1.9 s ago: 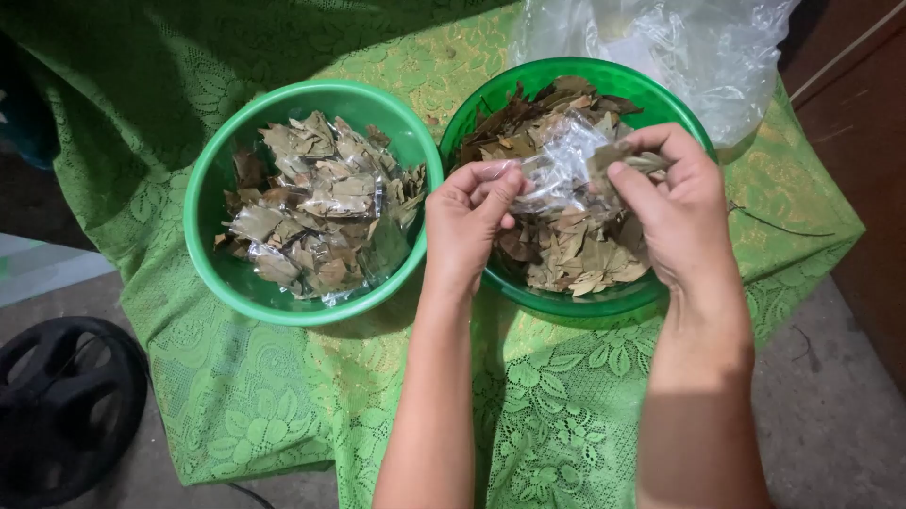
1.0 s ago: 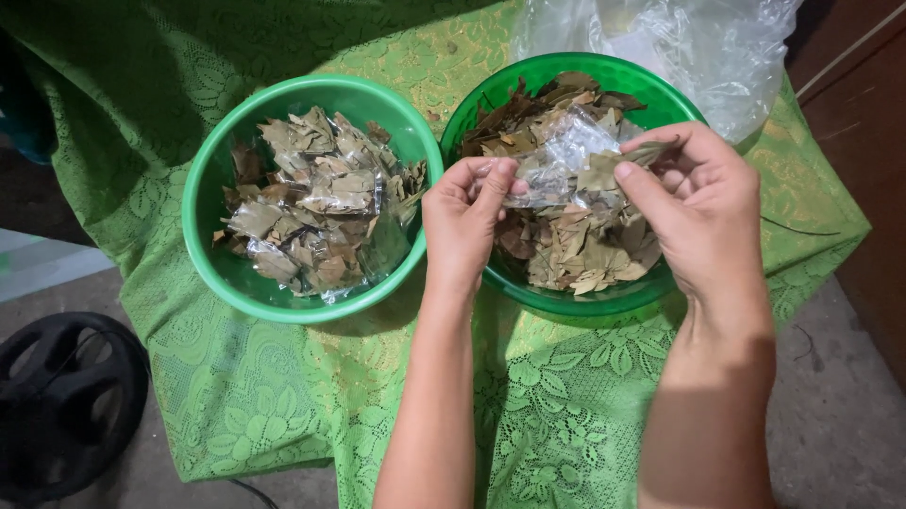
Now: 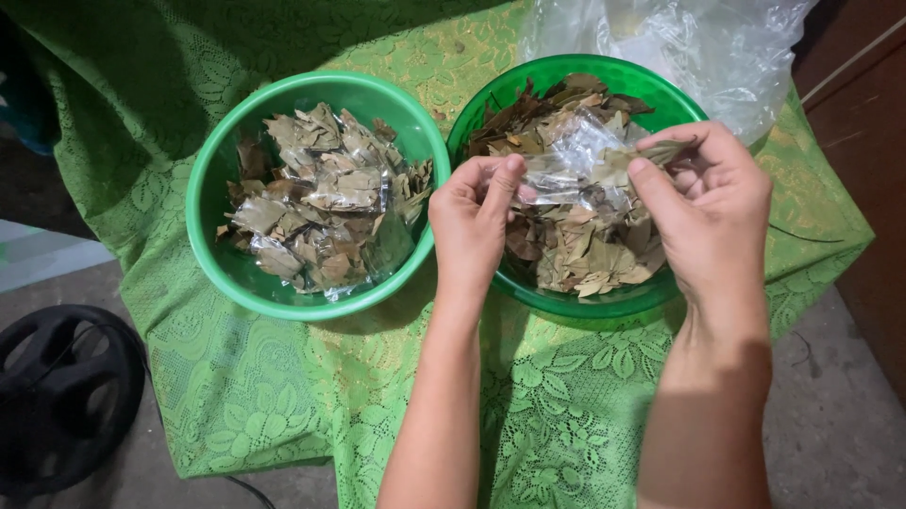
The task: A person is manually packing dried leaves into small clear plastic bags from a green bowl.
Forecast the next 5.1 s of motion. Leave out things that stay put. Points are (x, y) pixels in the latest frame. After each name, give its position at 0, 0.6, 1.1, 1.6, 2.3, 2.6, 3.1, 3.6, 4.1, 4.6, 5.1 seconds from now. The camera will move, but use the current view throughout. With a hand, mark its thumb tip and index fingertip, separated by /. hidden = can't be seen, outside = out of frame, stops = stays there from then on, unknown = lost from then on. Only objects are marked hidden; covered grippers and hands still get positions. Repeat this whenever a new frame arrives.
small clear plastic bag: (549, 184) (553, 184) (553, 185) (557, 190) (558, 178) (557, 185) (563, 190) (567, 197) (549, 197) (551, 180) (549, 181)
bunch of olive-green dried leaves: (640, 160) (620, 151) (589, 174) (579, 176) (564, 171) (555, 183) (563, 190) (567, 197) (550, 200) (547, 186) (552, 190)
left hand: (516, 161)/(525, 173) (521, 164)/(532, 173) (522, 164)/(530, 173) (538, 171)/(538, 168) (515, 160)/(533, 166) (516, 160)/(534, 166) (528, 165)/(545, 172) (540, 170)/(555, 181) (530, 166)/(550, 171) (526, 161)/(544, 163) (549, 171)/(552, 164)
right hand: (636, 165)/(644, 147) (624, 151)/(640, 138) (602, 177)/(606, 160) (587, 187)/(596, 157) (648, 149)/(654, 139) (651, 154)/(651, 149) (626, 170)/(629, 160) (596, 176)/(613, 164) (546, 206)/(549, 184) (587, 159)/(580, 148) (574, 170)/(568, 170)

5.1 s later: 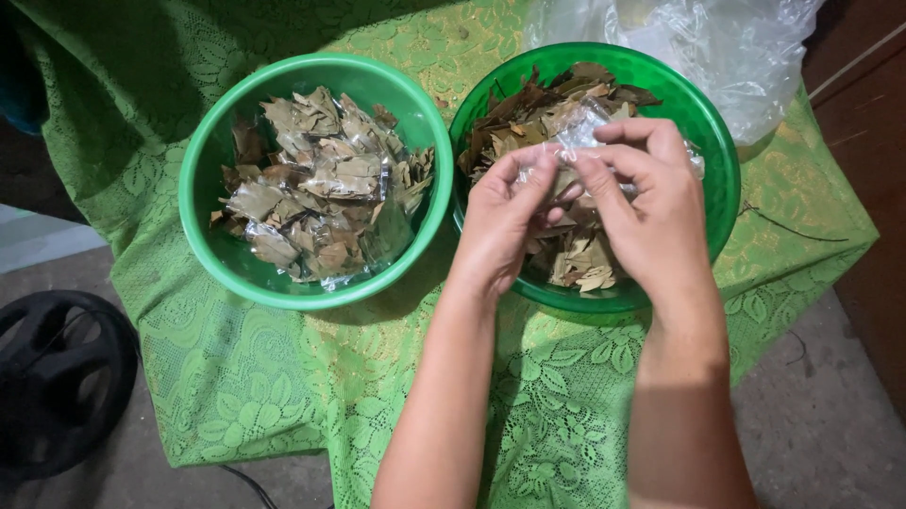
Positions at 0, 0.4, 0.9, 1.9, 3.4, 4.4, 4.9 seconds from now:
small clear plastic bag: (555, 173) (491, 138) (524, 159) (558, 177) (543, 176) (521, 154) (512, 151)
bunch of olive-green dried leaves: (558, 181) (491, 148) (522, 165) hidden hidden hidden hidden
small green leaf piece: hidden hidden (596, 167) (561, 170) hidden hidden hidden
left hand: (555, 161)/(558, 154) (481, 143)/(479, 124) (501, 149)/(509, 132) (536, 165)/(550, 153) (521, 156)/(537, 150) (494, 145)/(519, 134) (476, 143)/(496, 127)
right hand: (582, 161)/(575, 161) (575, 229)/(572, 207) (615, 163)/(626, 121) (585, 163)/(593, 150) (634, 148)/(621, 132) (616, 160)/(614, 136) (539, 251)/(542, 221)

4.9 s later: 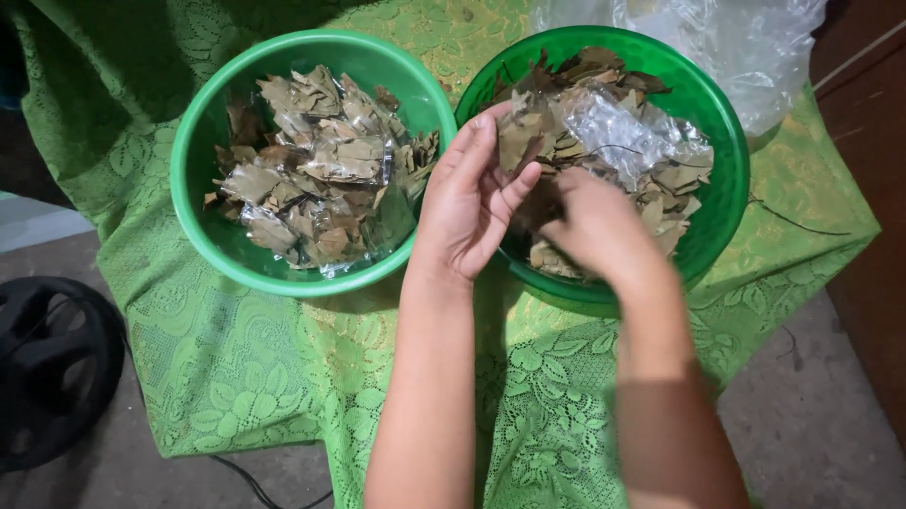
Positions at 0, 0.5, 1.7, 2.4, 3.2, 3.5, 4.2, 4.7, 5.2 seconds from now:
small clear plastic bag: (524, 134) (543, 150) (562, 167) (571, 176) (579, 186) (573, 187) (566, 166) (529, 129) (552, 133)
long tan dried leaf: hidden (674, 116) (630, 127) (608, 141) (593, 160) (584, 166) (565, 149) (531, 104) hidden
left hand: (487, 124)/(507, 108) (519, 133)/(538, 127) (543, 143)/(561, 142) (560, 154)/(570, 153) (573, 170)/(593, 158) (569, 176)/(583, 163) (557, 158)/(561, 148) (518, 126)/(519, 115) (536, 124)/(532, 117)
right hand: (546, 239)/(550, 209) (672, 117)/(694, 94) (626, 124)/(641, 115) (624, 134)/(630, 125) (615, 141)/(630, 124) (603, 175)/(597, 137) (588, 150)/(608, 134) (549, 218)/(550, 206) (665, 112)/(675, 87)

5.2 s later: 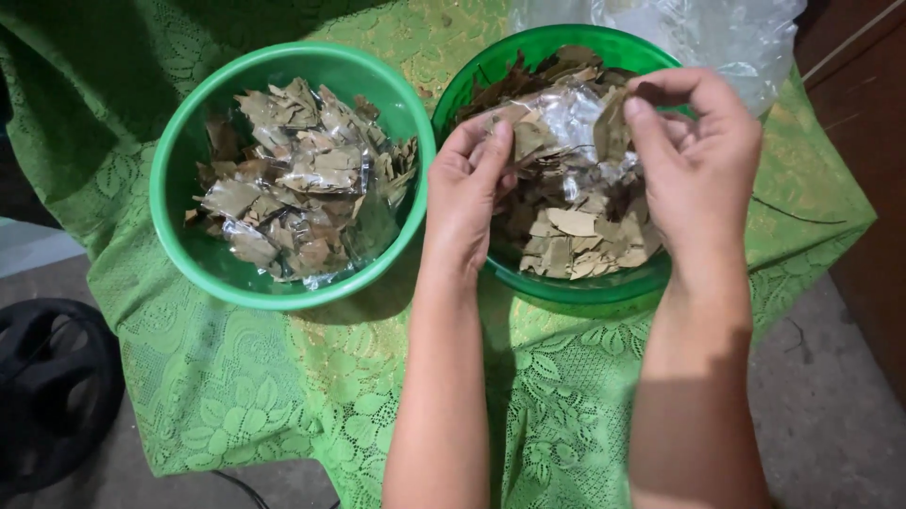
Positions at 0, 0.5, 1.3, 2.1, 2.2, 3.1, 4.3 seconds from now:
small clear plastic bag: (524, 134) (516, 137) (509, 132) (535, 142) (538, 143) (545, 145) (504, 127)
pale beige leaf piece: hidden hidden hidden (631, 137) (619, 138) (558, 146) (514, 124)
left hand: (505, 126)/(504, 119) (496, 126)/(498, 117) (487, 125)/(489, 121) (522, 139)/(525, 125) (526, 139)/(530, 126) (534, 134)/(533, 114) (483, 125)/(482, 110)
right hand: (633, 107)/(640, 82) (611, 160)/(618, 126) (640, 114)/(630, 81) (632, 134)/(623, 128) (622, 139)/(612, 131) (578, 136)/(592, 102) (530, 194)/(525, 175)

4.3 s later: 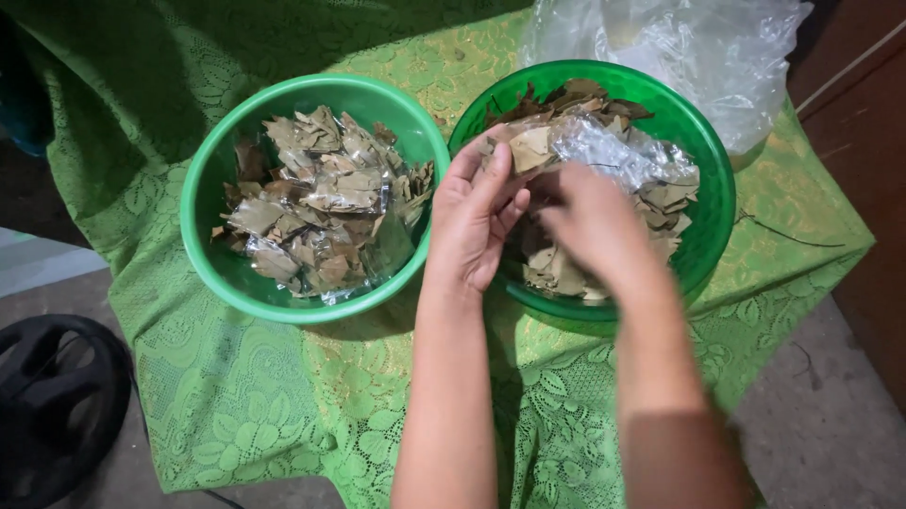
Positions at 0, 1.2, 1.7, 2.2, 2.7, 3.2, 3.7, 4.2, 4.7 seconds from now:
small clear plastic bag: (521, 151) (550, 151) (545, 165) (476, 139) (512, 147) (530, 156) (522, 153) (526, 149) (558, 166)
pale beige leaf piece: (531, 148) (564, 148) (556, 160) (483, 137) (520, 148) (540, 157) (528, 152) (531, 147) (558, 166)
long dark green dried leaf: hidden hidden hidden hidden hidden (630, 151) (636, 150) (593, 165) (587, 168)
left hand: (503, 149)/(500, 136) (544, 158)/(531, 134) (542, 157)/(529, 134) (464, 138)/(463, 119) (487, 148)/(485, 130) (515, 155)/(510, 135) (502, 152)/(499, 132) (514, 148)/(516, 141) (538, 156)/(547, 136)
right hand: (544, 215)/(539, 196) (619, 130)/(623, 127) (580, 158)/(581, 159) (564, 195)/(558, 189) (570, 176)/(556, 163) (674, 142)/(695, 108) (674, 144)/(677, 129) (614, 178)/(606, 155) (584, 186)/(582, 150)

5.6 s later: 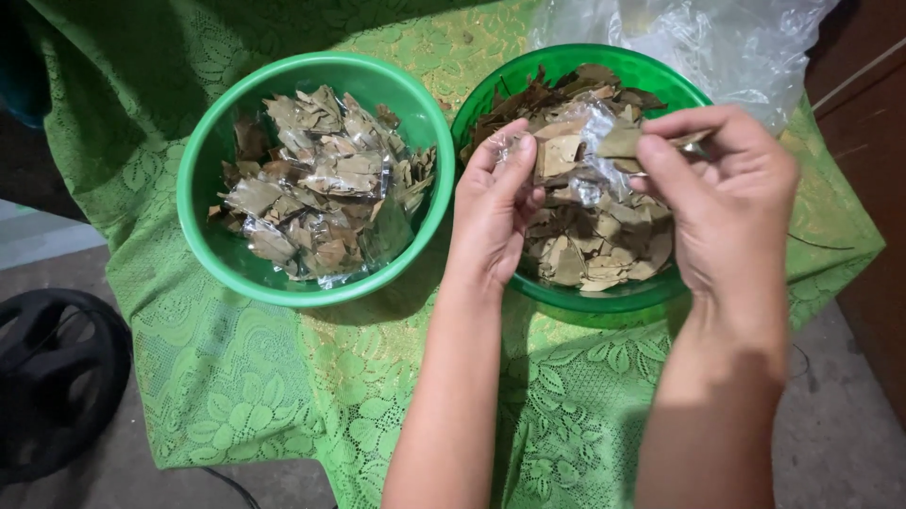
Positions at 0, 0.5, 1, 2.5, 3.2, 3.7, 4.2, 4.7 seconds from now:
small clear plastic bag: (552, 153) (557, 156) (553, 158) (552, 155) (551, 171) (547, 168) (541, 171) (533, 169)
pale beige leaf piece: (559, 154) (564, 160) (560, 160) (559, 158) (556, 181) hidden hidden hidden
long dark green dried leaf: (630, 143) (611, 143) (606, 143) (608, 141) (590, 171) hidden hidden hidden
left hand: (532, 144)/(526, 125) (538, 146)/(526, 126) (532, 146)/(519, 126) (530, 145)/(516, 127) (545, 154)/(534, 130) (546, 153)/(528, 124) (576, 175)/(566, 152) (565, 164)/(554, 149)
right hand: (647, 143)/(657, 125) (619, 141)/(628, 131) (618, 144)/(625, 135) (628, 146)/(634, 136) (604, 178)/(605, 154) (571, 160)/(594, 145) (564, 164)/(599, 151) (561, 160)/(585, 150)

